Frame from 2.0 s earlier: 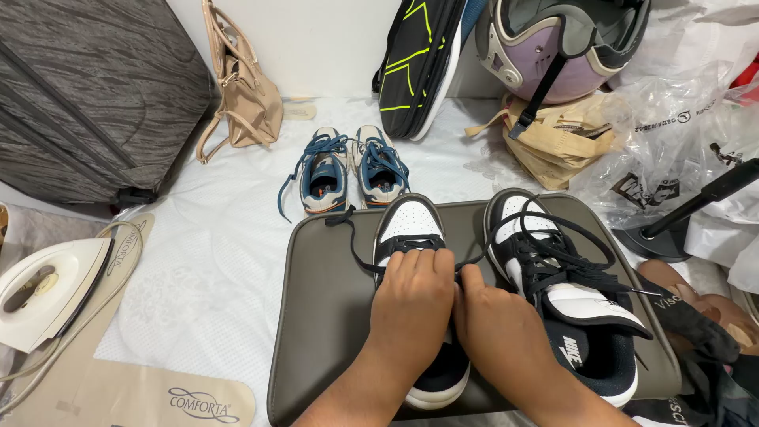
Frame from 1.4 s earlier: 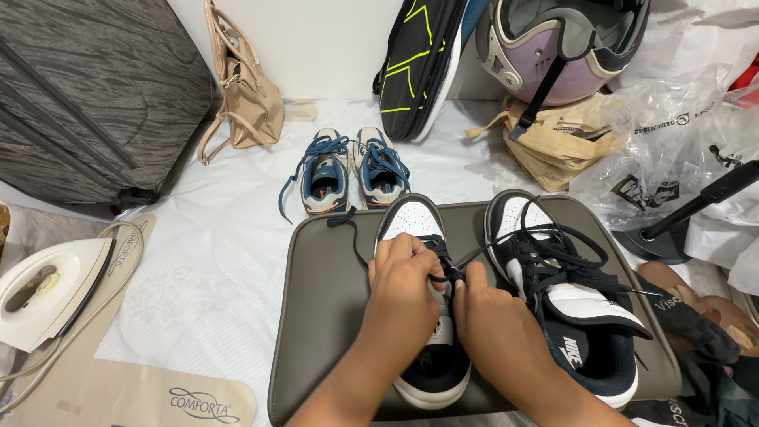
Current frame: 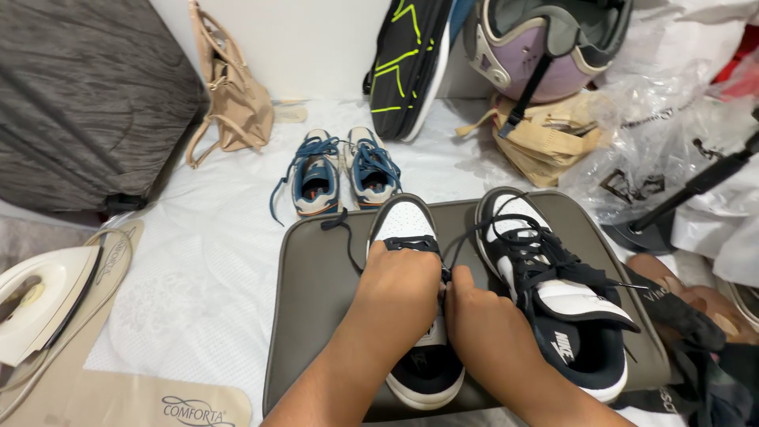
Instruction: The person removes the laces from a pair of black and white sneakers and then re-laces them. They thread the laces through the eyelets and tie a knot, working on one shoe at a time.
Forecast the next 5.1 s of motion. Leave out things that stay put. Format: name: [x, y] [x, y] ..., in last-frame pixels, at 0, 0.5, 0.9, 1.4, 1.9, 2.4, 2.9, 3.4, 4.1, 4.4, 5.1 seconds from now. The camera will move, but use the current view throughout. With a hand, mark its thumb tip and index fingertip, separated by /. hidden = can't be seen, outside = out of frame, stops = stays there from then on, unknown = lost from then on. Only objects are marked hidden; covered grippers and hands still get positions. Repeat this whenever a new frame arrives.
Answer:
black shoelace: [417, 247] [412, 265] [409, 268] [401, 246] [404, 277] [413, 256] [411, 254] [410, 254] [383, 277] [401, 257] [391, 257]
left hand: [432, 290]/[426, 293] [401, 302]/[397, 299] [392, 310]/[358, 316] [437, 284]/[442, 281] [379, 331]/[365, 324] [428, 302]/[417, 284] [416, 296]/[423, 287] [420, 303]/[429, 283] [276, 205]/[202, 139] [406, 304]/[391, 289] [392, 286]/[384, 295]
right hand: [450, 292]/[464, 297] [450, 290]/[463, 293] [452, 289]/[463, 265] [457, 308]/[458, 256] [451, 294]/[453, 267] [441, 266]/[445, 251] [466, 247]/[460, 238] [447, 299]/[461, 287] [448, 300]/[443, 270] [416, 306]/[415, 285] [411, 280]/[404, 265]

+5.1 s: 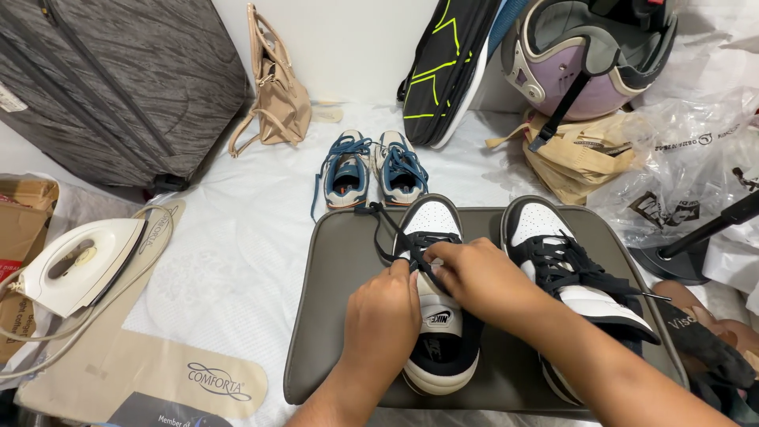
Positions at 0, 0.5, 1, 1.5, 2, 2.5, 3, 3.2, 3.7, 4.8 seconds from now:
black and white sneaker: [435, 297] [438, 296] [446, 299] [449, 289] stops
black shoelace: [417, 249] [416, 248] [424, 251] [426, 241] [444, 236] [483, 226] [435, 186] [475, 220] [439, 231] [434, 235]
left hand: [417, 274]/[409, 282] [418, 278]/[411, 280] [416, 283]/[415, 290] [423, 281]/[420, 286] [420, 273]/[423, 260] [482, 273]/[492, 252] [386, 99]/[438, 104] [466, 198]/[484, 203] [440, 217]/[442, 215] [429, 267]/[420, 258]
right hand: [435, 272]/[428, 258] [429, 268]/[441, 268] [440, 245]/[439, 232] [489, 216]/[455, 205] [495, 224]/[453, 174] [493, 208]/[463, 157] [454, 233]/[439, 260] [510, 155]/[488, 185] [444, 261]/[444, 244] [445, 219]/[439, 218]

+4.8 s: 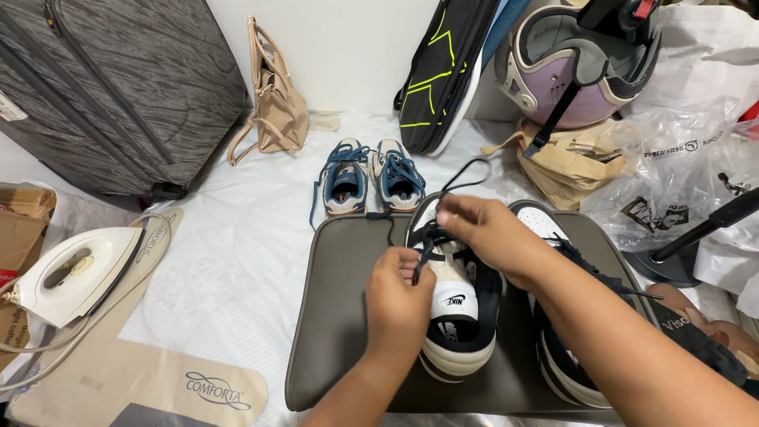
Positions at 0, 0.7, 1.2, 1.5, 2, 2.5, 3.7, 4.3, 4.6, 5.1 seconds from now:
black shoelace: [432, 235] [426, 243] [425, 240] [425, 241] [425, 237] [436, 241] [435, 243] [460, 254] [454, 252] [445, 242]
left hand: [427, 266]/[418, 258] [421, 265]/[416, 262] [420, 267]/[413, 264] [420, 267]/[415, 257] [420, 264]/[413, 259] [409, 258]/[398, 250] [416, 269]/[406, 261] [412, 268]/[406, 250] [418, 270]/[414, 254] [419, 267]/[417, 243]
right hand: [442, 219]/[436, 218] [438, 269]/[451, 266] [423, 255]/[439, 269] [432, 262]/[439, 269] [434, 253]/[448, 272] [475, 259]/[474, 268] [460, 272]/[465, 254] [588, 264]/[592, 248] [518, 256]/[518, 233] [487, 258]/[491, 251]

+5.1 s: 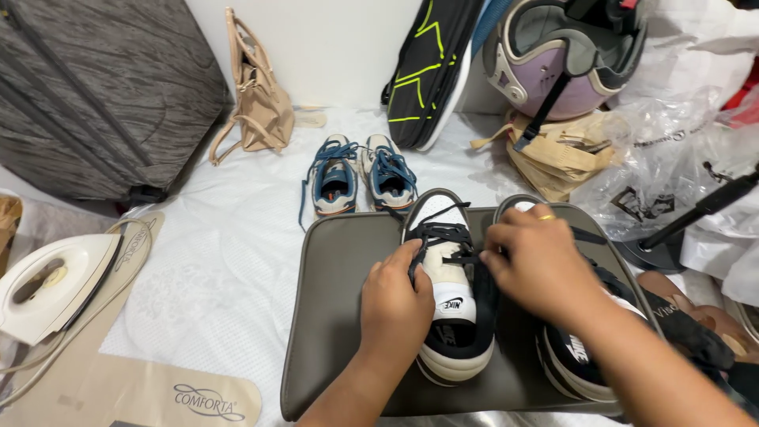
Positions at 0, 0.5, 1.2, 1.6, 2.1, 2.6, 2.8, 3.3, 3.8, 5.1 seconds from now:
left hand: [420, 268]/[417, 242] [429, 262]/[411, 232] [414, 261]/[400, 242] [444, 276]/[442, 244] [442, 276]/[409, 242] [423, 301]/[403, 257] [425, 301]/[407, 257] [422, 306]/[398, 257] [421, 301]/[398, 257] [449, 240]/[446, 233]
right hand: [488, 256]/[491, 249] [506, 213]/[529, 162] [485, 272]/[495, 264] [464, 260]/[451, 215] [464, 262]/[460, 252] [463, 250]/[472, 237] [483, 214]/[480, 228] [452, 265]/[467, 272] [465, 263]/[501, 281] [457, 272]/[461, 264]

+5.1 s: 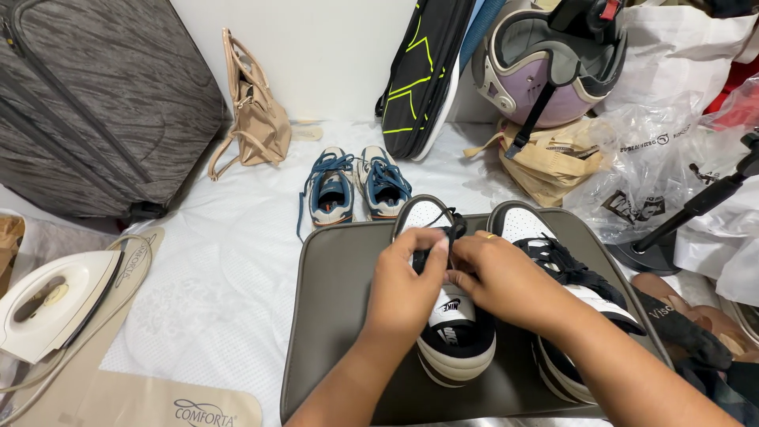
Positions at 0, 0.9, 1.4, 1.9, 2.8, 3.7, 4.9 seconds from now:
black shoelace: [441, 241] [449, 217] [450, 176] [475, 201] [442, 240] [414, 236] [394, 220]
left hand: [443, 245]/[440, 239] [427, 166]/[445, 170] [428, 146]/[440, 180] [457, 246]/[461, 233] [455, 285]/[458, 278] [296, 172]/[295, 180] [453, 249]/[455, 251]
right hand: [452, 276]/[456, 269] [449, 234]/[443, 238] [498, 174]/[485, 162] [481, 191]/[465, 203] [479, 267]/[467, 233] [463, 262]/[454, 233] [462, 275]/[463, 265]

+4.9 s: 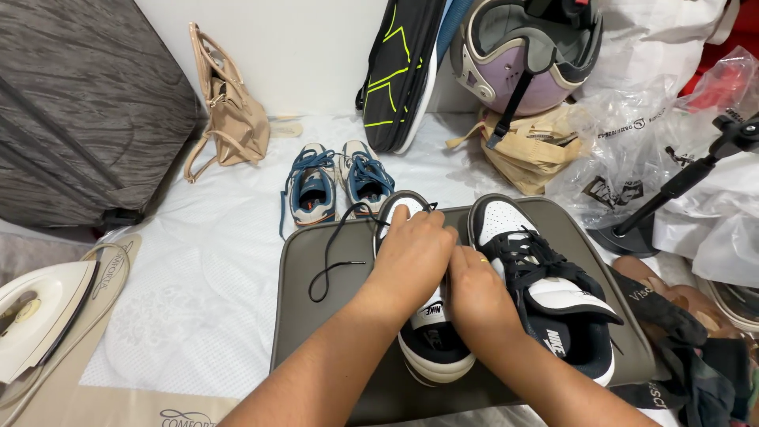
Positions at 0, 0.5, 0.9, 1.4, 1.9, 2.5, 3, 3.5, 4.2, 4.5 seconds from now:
black shoelace: [379, 222] [432, 229] [371, 226] [366, 225] [421, 245] [417, 242] [400, 213] [427, 238] [419, 233] [406, 236]
left hand: [440, 249]/[442, 251] [417, 208]/[425, 202] [435, 242]/[447, 231] [437, 240]/[434, 246] [443, 213]/[437, 230] [437, 230]/[395, 220] [386, 75]/[386, 101] [420, 250]/[418, 227] [456, 214]/[448, 213] [450, 205]/[443, 203]
right hand: [449, 275]/[451, 264] [465, 283]/[458, 272] [458, 283]/[453, 271] [451, 276]/[449, 247] [456, 282]/[455, 246] [459, 284]/[458, 249] [462, 283]/[460, 253] [454, 279]/[453, 267] [447, 261]/[438, 241] [423, 262]/[433, 250]

